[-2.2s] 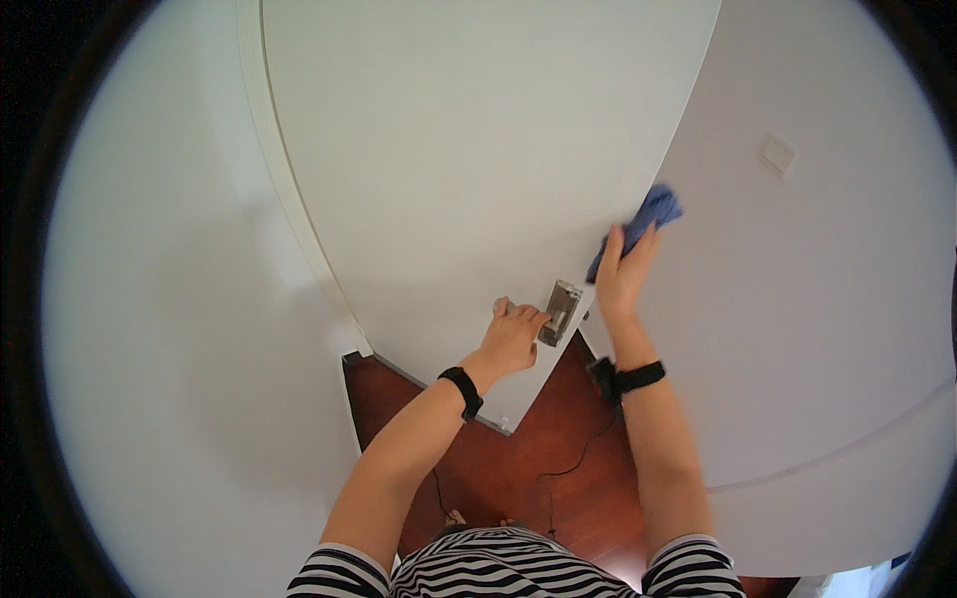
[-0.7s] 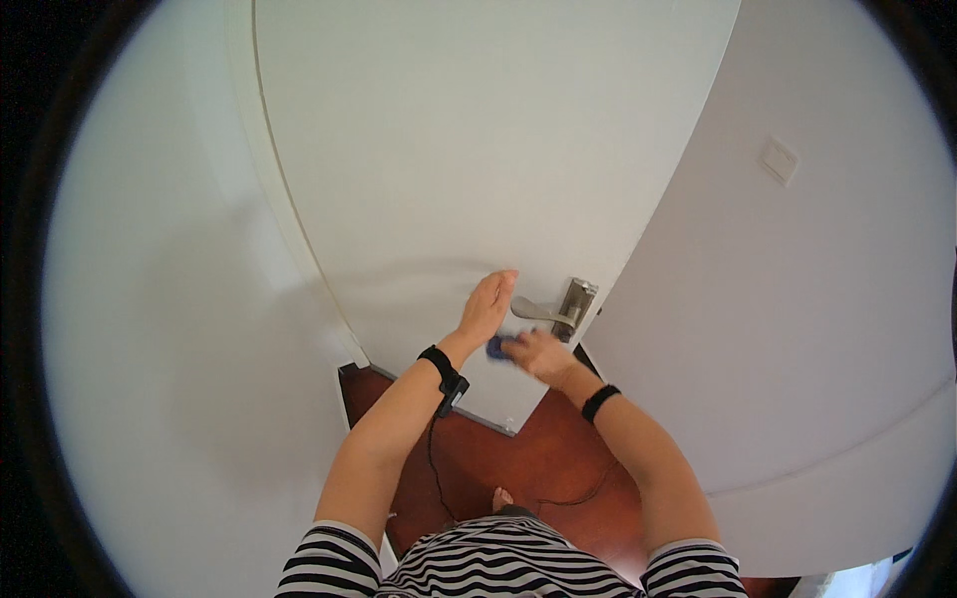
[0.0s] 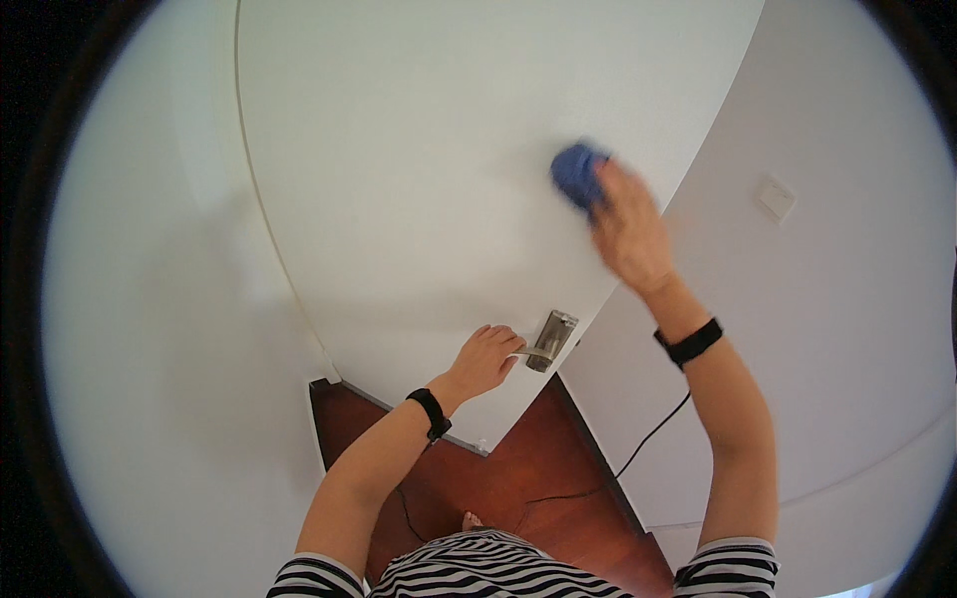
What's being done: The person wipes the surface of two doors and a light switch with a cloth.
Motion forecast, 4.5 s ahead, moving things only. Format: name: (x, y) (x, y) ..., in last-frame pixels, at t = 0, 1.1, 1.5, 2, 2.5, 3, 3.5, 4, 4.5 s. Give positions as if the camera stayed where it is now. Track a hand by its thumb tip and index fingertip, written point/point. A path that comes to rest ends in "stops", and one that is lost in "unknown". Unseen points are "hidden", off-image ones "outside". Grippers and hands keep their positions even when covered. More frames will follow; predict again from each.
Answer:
blue cloth: (583, 176) (564, 79) (508, 293) (592, 39) (464, 138) (515, 35) (377, 139) (426, 145) (513, 275)
white door with metal lever handle: (449, 224) (460, 224) (453, 228) (455, 214) (457, 222) (454, 218) (442, 221) (450, 218) (469, 238)
left hand: (515, 360)/(522, 344) (519, 374)/(529, 343) (517, 374)/(530, 340) (516, 375)/(534, 338) (515, 382)/(538, 342) (509, 383)/(537, 340) stops
right hand: (595, 217)/(594, 181) (584, 116)/(583, 93) (528, 308)/(511, 288) (618, 74)/(602, 52) (489, 171)/(476, 156) (534, 68)/(519, 42) (408, 160)/(395, 148) (462, 160)/(450, 147) (534, 296)/(523, 275)

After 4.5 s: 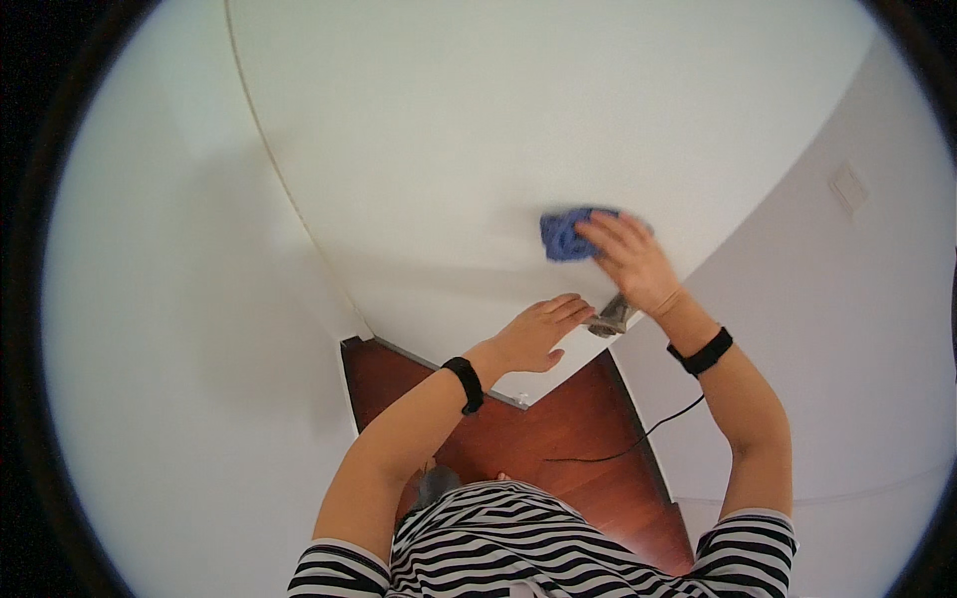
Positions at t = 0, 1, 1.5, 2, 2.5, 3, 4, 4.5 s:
blue cloth: (576, 233) (553, 381) (539, 377) (529, 374) (575, 351) (539, 384) (554, 331) (544, 262)
white door with metal lever handle: (516, 187) (440, 177) (485, 203) (490, 211) (473, 214) (487, 243) (453, 200) (453, 212)
left hand: (560, 352)/(591, 311) (558, 328)/(584, 312) (567, 336)/(586, 321) (562, 326)/(584, 311) (561, 308)/(578, 293) (588, 280)/(600, 261) (576, 313)/(594, 293) (558, 318)/(577, 292)
right hand: (600, 259)/(588, 234) (541, 389)/(566, 375) (538, 313)/(543, 302) (527, 365)/(538, 373) (551, 346)/(573, 349) (530, 376)/(542, 384) (529, 319)/(532, 305) (529, 329)/(520, 308)

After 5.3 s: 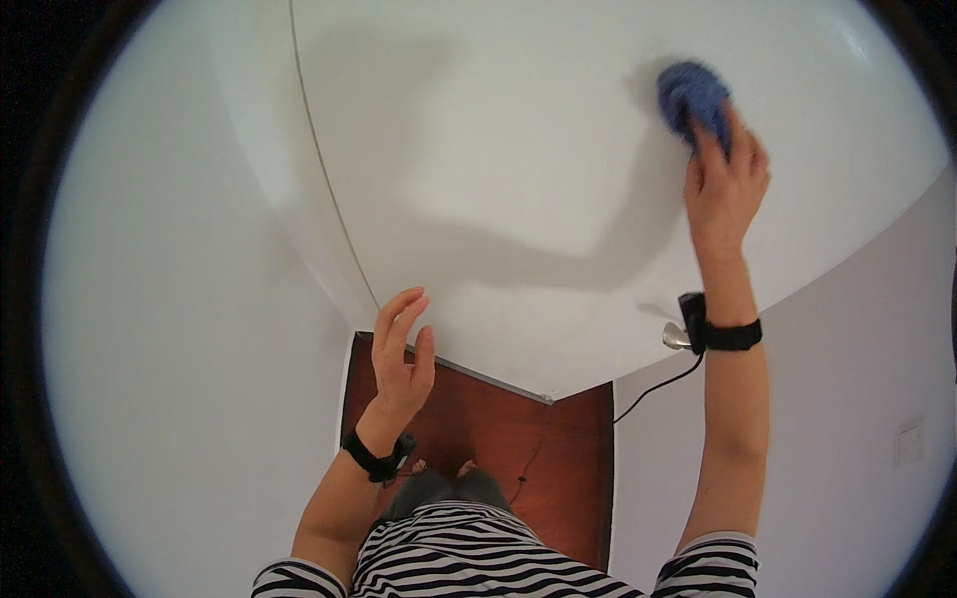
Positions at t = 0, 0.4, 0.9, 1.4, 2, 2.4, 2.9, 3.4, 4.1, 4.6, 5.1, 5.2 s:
blue cloth: (694, 105) (583, 269) (634, 163) (649, 72) (536, 225) (626, 14) (514, 162) (487, 210) (496, 39) (459, 221) (425, 34) outside
left hand: (424, 328)/(427, 300) (412, 319)/(415, 290) (405, 321)/(409, 295) (405, 313)/(400, 283) (398, 326)/(388, 298) (405, 310)/(395, 282) (398, 331)/(386, 303) (377, 340)/(363, 312) (378, 329)/(348, 297) (378, 346)/(349, 313) (357, 320)/(320, 285) (350, 318)/(311, 284)
right hand: (703, 154)/(699, 129) (593, 292)/(593, 287) (655, 191)/(656, 190) (672, 120)/(663, 96) (559, 242)/(555, 236) (638, 46)/(631, 16) (536, 185)/(531, 177) (508, 223)/(502, 216) (528, 64)/(507, 43) (477, 230)/(467, 224) (466, 46)/(430, 10) outside

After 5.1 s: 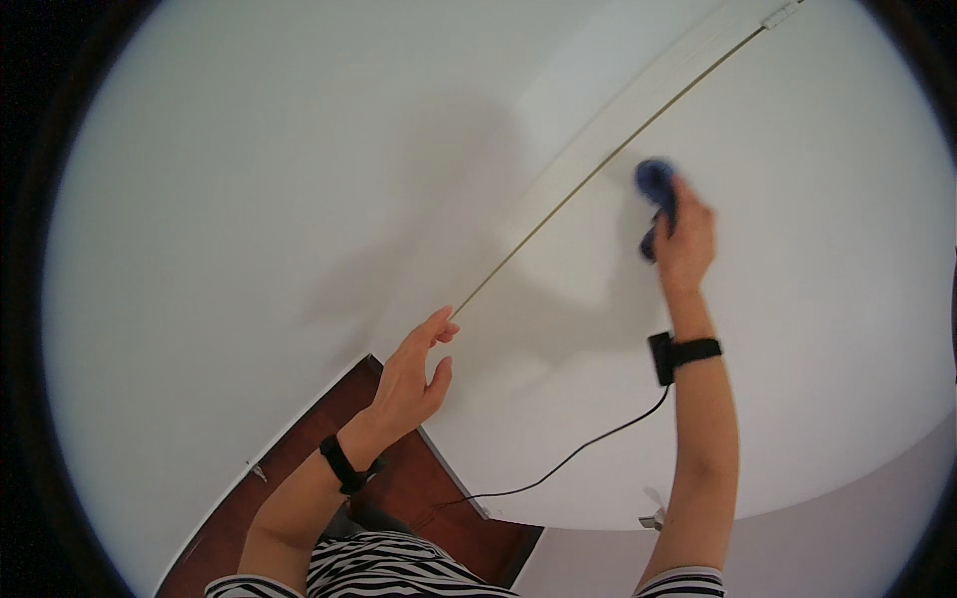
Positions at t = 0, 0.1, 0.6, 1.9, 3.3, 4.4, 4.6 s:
blue cloth: (656, 191) (695, 157) (625, 210) (694, 130) (577, 376) (661, 465) (645, 445)
left hand: (448, 364)/(451, 312) (441, 356)/(442, 303) (444, 354)/(444, 294) (542, 253)/(549, 144) (645, 289)/(624, 206) (616, 436)/(589, 372) (626, 434)/(602, 361)
right hand: (670, 221)/(679, 181) (701, 184)/(715, 146) (637, 233)/(629, 205) (713, 156)/(706, 128) (587, 369)/(580, 367) (662, 467)/(659, 467) (660, 442)/(650, 442)

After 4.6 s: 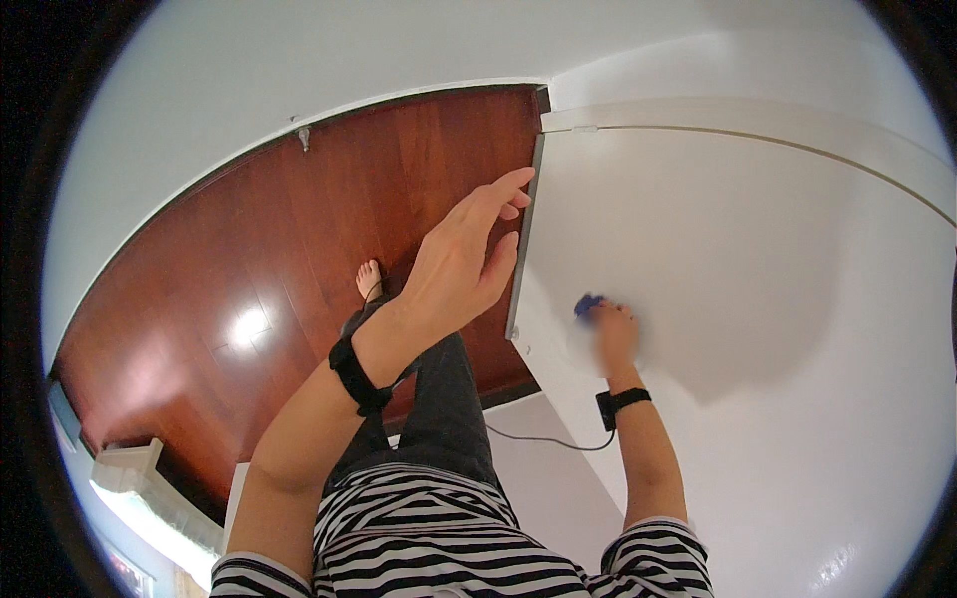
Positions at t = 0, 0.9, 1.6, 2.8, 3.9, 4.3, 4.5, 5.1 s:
blue cloth: (591, 309) (590, 158) (549, 223) (551, 308) (584, 282) (564, 353) (564, 376) (650, 297)
left hand: (507, 236)/(525, 173) (479, 200)/(473, 155) (483, 215)/(478, 174) (484, 226)/(489, 186) (507, 299)/(515, 259) (517, 322)/(529, 284) (525, 332)/(541, 296) (566, 382)/(596, 352)
right hand: (601, 320)/(597, 312) (595, 166)/(595, 161) (564, 228)/(559, 219) (551, 312)/(552, 312) (587, 296)/(586, 287) (562, 364)/(562, 359) (559, 380)/(560, 377) (644, 319)/(644, 307)

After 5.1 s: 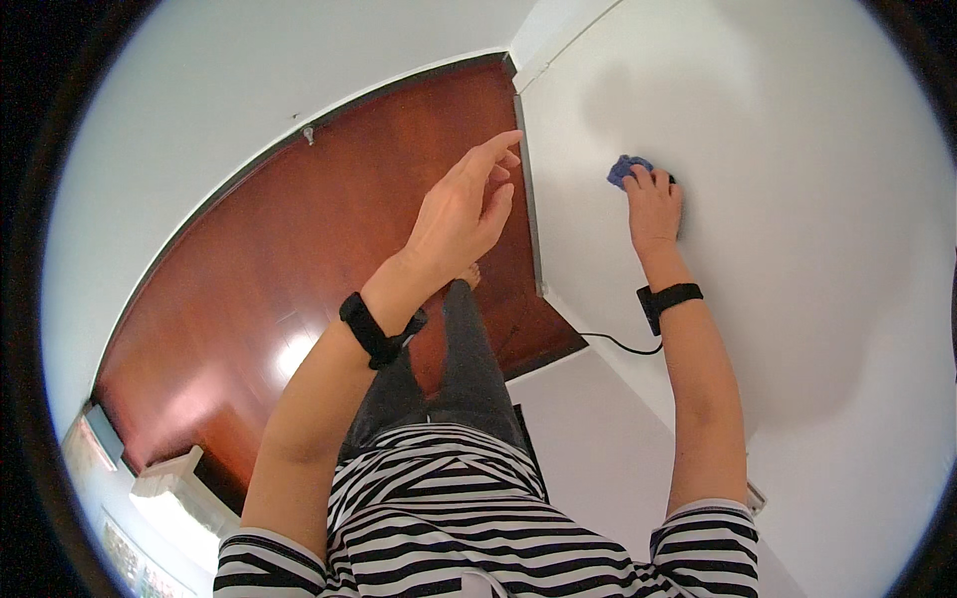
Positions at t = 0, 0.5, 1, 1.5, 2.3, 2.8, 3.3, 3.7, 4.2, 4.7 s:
blue cloth: (631, 172) (612, 328) (606, 405) (633, 399) (618, 385) (685, 414) (623, 359) (585, 339) (593, 350) (801, 474)
white door with metal lever handle: (748, 239) (748, 239) (748, 239) (720, 198) (767, 232) (770, 202) (731, 136) (722, 94) (738, 130) (846, 278)
left hand: (506, 189)/(518, 137) (508, 218)/(531, 172) (590, 287)/(629, 260) (680, 374)/(729, 368) (686, 445)/(734, 446) (697, 462)/(732, 456) (707, 444)/(738, 431) (712, 458)/(754, 437) (755, 491)/(802, 474) (814, 529)/(817, 526)
right hand: (632, 196)/(629, 186) (609, 337)/(610, 332) (613, 409)/(625, 407) (658, 393)/(659, 388) (644, 384)/(646, 379) (684, 423)/(697, 410) (627, 361)/(644, 351) (589, 348)/(596, 332) (603, 356)/(609, 333) (788, 470)/(808, 480)

